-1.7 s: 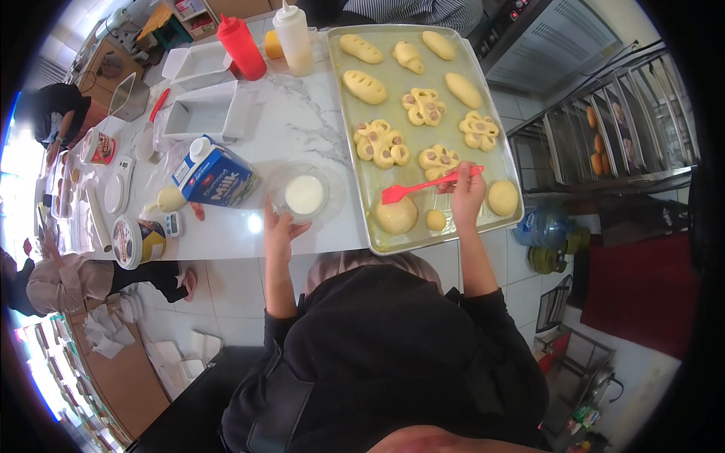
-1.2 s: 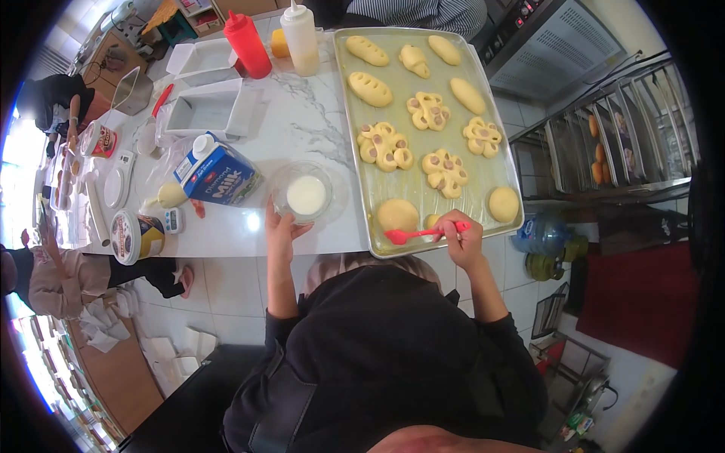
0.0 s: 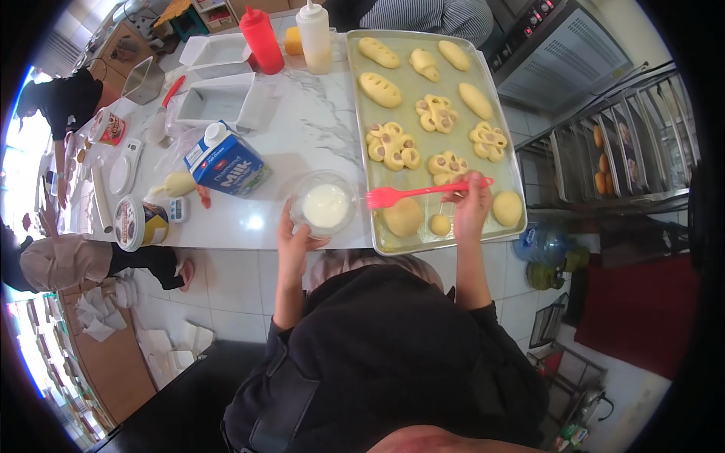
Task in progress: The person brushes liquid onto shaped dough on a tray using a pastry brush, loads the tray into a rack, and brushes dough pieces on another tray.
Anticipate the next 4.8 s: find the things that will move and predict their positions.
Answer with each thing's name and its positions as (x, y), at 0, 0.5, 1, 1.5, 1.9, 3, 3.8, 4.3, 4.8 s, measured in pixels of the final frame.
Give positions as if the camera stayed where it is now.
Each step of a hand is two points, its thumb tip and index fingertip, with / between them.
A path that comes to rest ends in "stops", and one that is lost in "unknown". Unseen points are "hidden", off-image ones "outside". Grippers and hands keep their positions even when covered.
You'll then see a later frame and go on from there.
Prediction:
red silicone pastry brush: (428, 190) (450, 214) (466, 220) (435, 198) (447, 193) (420, 239) (517, 215) (546, 204) (550, 208)
clear bowl of milk: (323, 203) (320, 199) (320, 197) (319, 197) (318, 194) (317, 190) (456, 215) (471, 206) (442, 173)
left hand: (308, 228)/(295, 199) (305, 221)/(293, 195) (305, 219)/(292, 192) (305, 218)/(293, 191) (303, 217)/(291, 189) (298, 210)/(291, 178) (432, 233)/(427, 193) (459, 231)/(441, 196) (435, 196)/(412, 164)
right hand: (478, 175)/(464, 178) (488, 207)/(474, 212) (497, 215)/(484, 218) (470, 183)/(458, 186) (482, 179)/(473, 179) (438, 234)/(432, 238) (543, 200)/(529, 208) (581, 198)/(569, 199) (576, 208)/(566, 209)

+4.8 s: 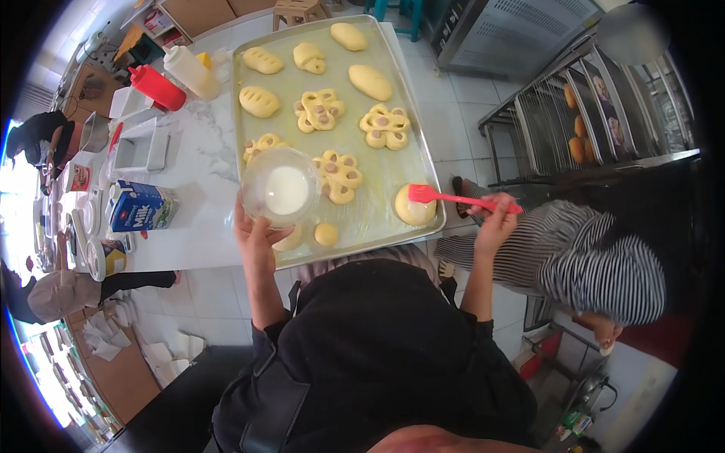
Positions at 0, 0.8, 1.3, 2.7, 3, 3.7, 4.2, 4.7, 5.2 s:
red silicone pastry brush: (463, 200) (454, 219) (477, 195) (461, 214) (471, 223) (467, 174) (416, 153) (433, 126) (445, 119)
clear bowl of milk: (281, 188) (278, 190) (301, 193) (326, 185) (321, 187) (318, 189) (351, 168) (348, 166) (328, 167)
left hand: (267, 216)/(246, 187) (266, 221)/(244, 194) (287, 224)/(266, 194) (309, 217)/(288, 182) (306, 218)/(285, 182) (302, 220)/(282, 184) (332, 195)/(314, 160) (334, 192)/(313, 159) (316, 198)/(294, 168)
right hand: (505, 197)/(491, 198) (476, 205)/(468, 214) (516, 180)/(505, 186) (468, 226)/(469, 225) (488, 227)/(486, 230) (501, 161)/(487, 167) (452, 132)/(438, 139) (484, 105)/(466, 111) (480, 105)/(468, 111)

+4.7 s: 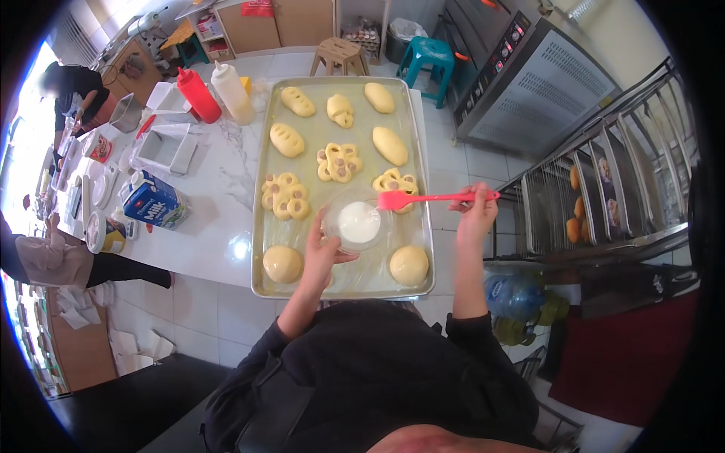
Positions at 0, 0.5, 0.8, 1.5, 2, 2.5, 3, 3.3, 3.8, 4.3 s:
red silicone pastry brush: (437, 198) (449, 192) (450, 200) (450, 182) (448, 213) (411, 235) (413, 228) (439, 189) (433, 171) (404, 194)
clear bowl of milk: (356, 220) (338, 217) (337, 219) (342, 221) (351, 221) (367, 227) (365, 225) (355, 226) (335, 234) (352, 247)
left hand: (338, 241)/(326, 207) (321, 242)/(308, 211) (320, 243)/(306, 211) (324, 243)/(306, 214) (332, 241)/(319, 211) (347, 242)/(339, 208) (346, 242)/(338, 207) (335, 248)/(324, 214) (322, 257)/(306, 224) (332, 271)/(322, 235)
right hand: (485, 185)/(468, 188) (483, 184)/(471, 188) (484, 190)/(473, 194) (481, 174)/(468, 178) (491, 206)/(471, 209) (431, 226)/(420, 232) (447, 213)/(433, 218) (487, 186)/(474, 188) (468, 160)/(456, 167) (432, 186)/(422, 191)

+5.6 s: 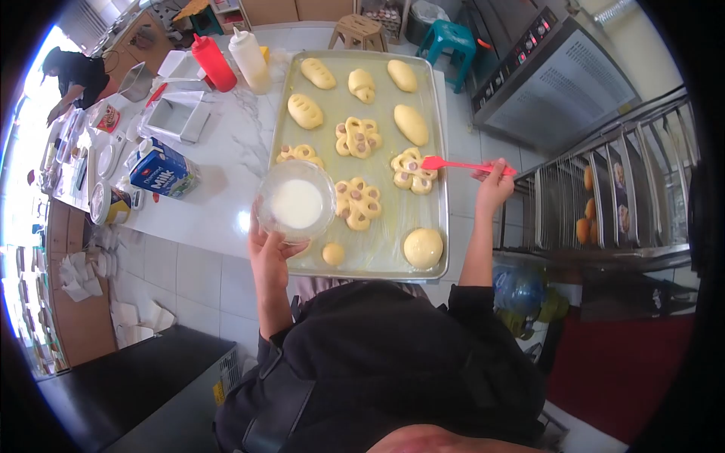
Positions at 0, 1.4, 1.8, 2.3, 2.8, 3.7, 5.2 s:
red silicone pastry brush: (467, 165) (394, 208) (403, 234) (371, 195) (410, 202) (321, 205) (412, 222)
clear bowl of milk: (296, 200) (281, 193) (262, 181) (261, 182) (261, 183) (286, 196) (255, 181)
left hand: (281, 232)/(262, 199) (262, 217)/(255, 187) (243, 203)/(238, 176) (242, 204)/(237, 175) (243, 204)/(240, 176) (263, 214)/(262, 181) (238, 201)/(234, 173)
right hand: (502, 159)/(489, 161) (437, 206)/(423, 208) (442, 236)/(429, 237) (402, 192)/(394, 197) (451, 202)/(440, 204) (354, 197)/(345, 205) (457, 226)/(443, 226)

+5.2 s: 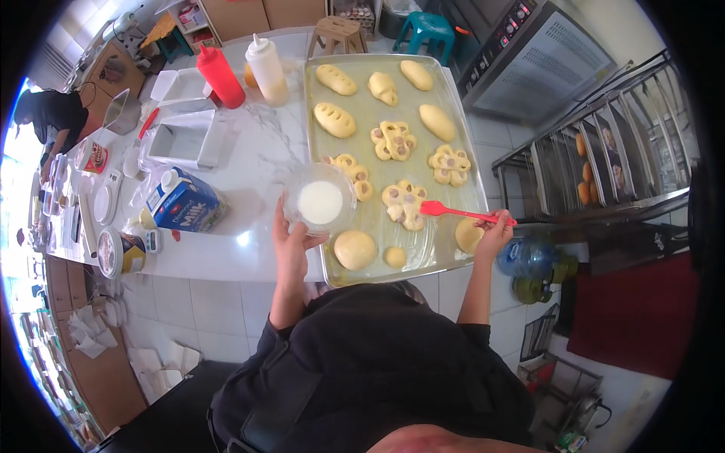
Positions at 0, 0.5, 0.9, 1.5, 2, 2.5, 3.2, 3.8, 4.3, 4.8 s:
red silicone pastry brush: (467, 214) (449, 183) (389, 182) (395, 201) (400, 187) (356, 181) (392, 161) (341, 167) (347, 192) (369, 190)
clear bowl of milk: (318, 199) (302, 202) (307, 199) (282, 195) (275, 191) (284, 187) (263, 182) (266, 186) (279, 191) (277, 194)
left hand: (306, 224)/(288, 194) (286, 226)/(273, 195) (286, 221)/(277, 189) (264, 215)/(256, 186) (258, 212)/(251, 183) (266, 206)/(258, 178) (248, 204)/(241, 177) (249, 206)/(244, 181) (261, 211)/(255, 181) (260, 214)/(253, 186)
right hand: (507, 210)/(494, 213) (488, 176)/(475, 178) (445, 170)/(426, 179) (436, 199)/(426, 202) (450, 188)/(434, 191) (408, 174)/(392, 179) (433, 156)/(419, 159) (362, 156)/(355, 165) (393, 194)/(377, 196) (418, 191)/(401, 192)

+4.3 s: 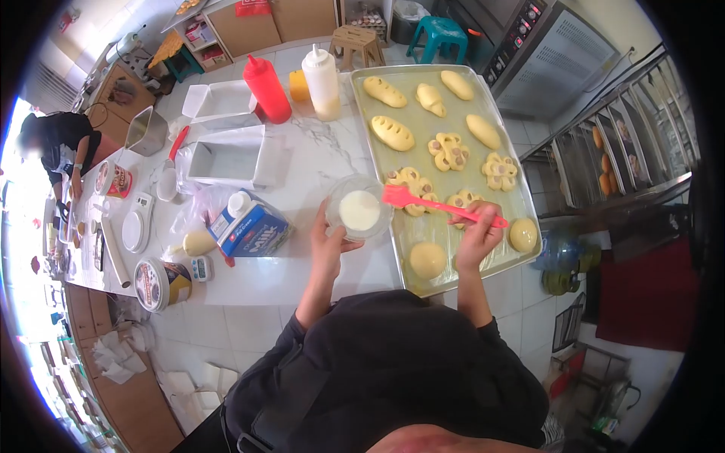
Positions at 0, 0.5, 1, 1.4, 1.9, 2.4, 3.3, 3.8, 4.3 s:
red silicone pastry brush: (444, 207) (451, 203) (461, 216) (452, 212) (461, 194) (443, 165) (523, 178) (493, 140) (491, 123)
clear bowl of milk: (359, 208) (356, 212) (343, 212) (346, 213) (341, 218) (370, 224) (475, 189) (464, 196) (462, 199)
left hand: (343, 231)/(329, 199) (341, 233)/(326, 204) (330, 233)/(315, 206) (331, 237)/(315, 208) (331, 244)/(311, 216) (366, 252)/(336, 227) (475, 210)/(446, 188) (466, 220)/(435, 202) (463, 226)/(433, 205)
right hand: (489, 208)/(470, 210) (496, 202)/(480, 203) (496, 214)/(483, 216) (484, 201)/(472, 206) (499, 187)/(486, 193) (472, 140)/(460, 149) (537, 161)/(527, 171) (518, 123)/(511, 130) (508, 106)/(500, 113)

